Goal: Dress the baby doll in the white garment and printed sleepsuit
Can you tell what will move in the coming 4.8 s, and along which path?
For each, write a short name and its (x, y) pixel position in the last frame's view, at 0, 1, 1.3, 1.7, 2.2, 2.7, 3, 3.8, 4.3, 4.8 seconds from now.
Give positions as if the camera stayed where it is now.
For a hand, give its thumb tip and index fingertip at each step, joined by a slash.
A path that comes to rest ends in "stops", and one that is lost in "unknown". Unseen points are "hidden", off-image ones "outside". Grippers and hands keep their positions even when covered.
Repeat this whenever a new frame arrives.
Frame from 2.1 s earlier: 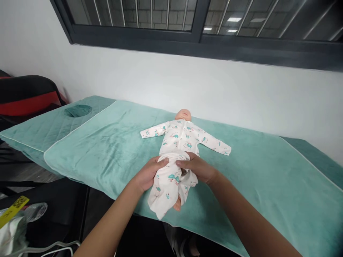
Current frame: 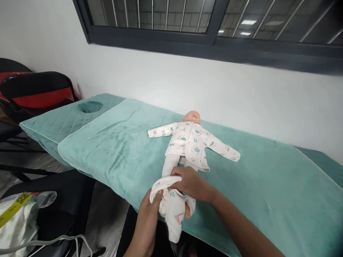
printed white baby pants: (173, 203) (172, 179) (177, 181) (177, 181) (177, 181) (176, 182) (177, 177) (180, 167) (183, 164) (184, 163)
left hand: (163, 187)/(165, 183) (164, 142)/(165, 150) (178, 151)/(178, 146) (175, 138)/(176, 141) (160, 147)/(160, 148) (168, 164)/(166, 160) (168, 158)/(163, 157) (173, 136)/(178, 132) (177, 131)/(175, 133) (176, 140)/(176, 137)
right hand: (170, 185)/(174, 184) (177, 167)/(178, 161) (192, 159)/(189, 155) (206, 147)/(205, 149) (217, 164)/(217, 163) (192, 180)/(196, 177) (197, 159)/(202, 162) (200, 140)/(196, 135) (200, 134)/(203, 136) (203, 146)/(203, 147)

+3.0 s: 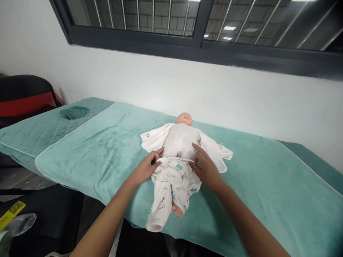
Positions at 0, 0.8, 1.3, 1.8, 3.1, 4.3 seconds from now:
printed white baby pants: (173, 184) (175, 172) (178, 168) (179, 167) (180, 167) (182, 162)
left hand: (162, 163)/(157, 163) (166, 139)/(171, 136) (171, 135)/(169, 136) (169, 143)/(170, 141) (169, 137)/(170, 133) (168, 132)/(168, 133)
right hand: (192, 162)/(197, 165) (193, 142)/(189, 137) (194, 136)/(196, 137) (197, 148)/(197, 149) unknown

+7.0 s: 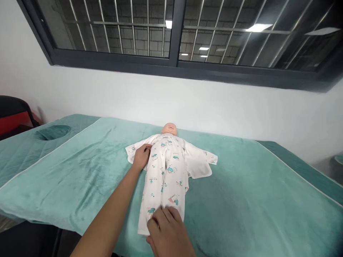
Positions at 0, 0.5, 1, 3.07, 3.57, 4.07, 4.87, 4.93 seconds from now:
printed white baby pants: (165, 181) (165, 186) (164, 187) (175, 186) (173, 187) (172, 190) stops
left hand: (148, 148)/(152, 147) (148, 149)/(153, 148) (154, 150)/(157, 143) (158, 171)/(161, 171) (153, 177)/(155, 180) (152, 178)/(153, 184) (135, 160)/(134, 162) (135, 161)/(134, 163)
right hand: (149, 226)/(150, 227) (155, 238)/(155, 237) unknown

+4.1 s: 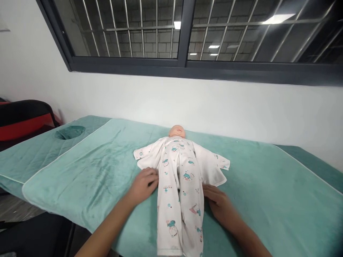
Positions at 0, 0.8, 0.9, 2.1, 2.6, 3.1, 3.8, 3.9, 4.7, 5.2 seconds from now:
left hand: (159, 182)/(160, 187) (142, 162)/(141, 164) (142, 163)/(141, 165) (163, 160)/(160, 166) (175, 133)/(177, 131) (176, 133)/(178, 132) (181, 134)/(182, 134) (180, 134)/(181, 134) (180, 135)/(181, 132) (179, 137)/(181, 132)
right hand: (206, 197)/(190, 197) (211, 149)/(208, 152) (200, 152)/(200, 155) (194, 160)/(191, 161) (180, 137)/(183, 142) (185, 134)/(184, 137) (184, 134)/(182, 136) (184, 134)/(181, 136) (179, 138)/(183, 137) (179, 139)/(182, 137)

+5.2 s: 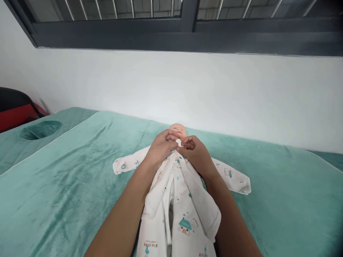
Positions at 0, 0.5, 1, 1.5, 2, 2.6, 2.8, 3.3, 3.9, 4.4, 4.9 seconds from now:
left hand: (178, 146)/(181, 138) (179, 147)/(181, 140) (179, 140)/(181, 140) (178, 144)/(183, 144) (178, 142)/(185, 144) (175, 144)/(184, 144) (173, 146)/(176, 147) (177, 161)/(177, 161) (179, 154)/(178, 158) (180, 156)/(177, 160) (180, 158)/(177, 161)
right hand: (178, 148)/(183, 145) (182, 142)/(181, 141) (183, 142)/(182, 142) (182, 145)/(182, 140) (182, 144)/(181, 143) (184, 141)/(183, 144) (185, 142)/(185, 144) (179, 164)/(187, 172) (182, 155)/(184, 164) (182, 156)/(183, 167) (176, 164)/(181, 161)

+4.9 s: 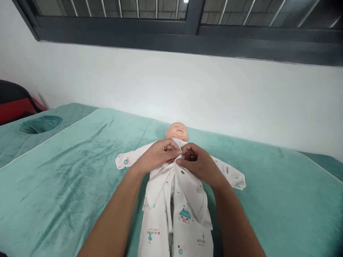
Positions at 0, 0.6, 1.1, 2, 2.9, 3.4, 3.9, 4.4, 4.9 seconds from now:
left hand: (182, 154)/(179, 156) (179, 153)/(177, 149) (182, 153)/(179, 152) (173, 174)/(179, 174) (181, 172)/(178, 172) (182, 174)/(178, 168) (182, 174)/(180, 168) (183, 174)/(179, 167) (185, 177)/(183, 169)
right hand: (178, 160)/(183, 157) (178, 161)/(183, 156) (181, 155)/(182, 157) (180, 179)/(200, 180) (187, 169)/(190, 174) (184, 173)/(188, 177) (184, 173)/(185, 179) (183, 172)/(189, 179) (183, 173)/(191, 180)

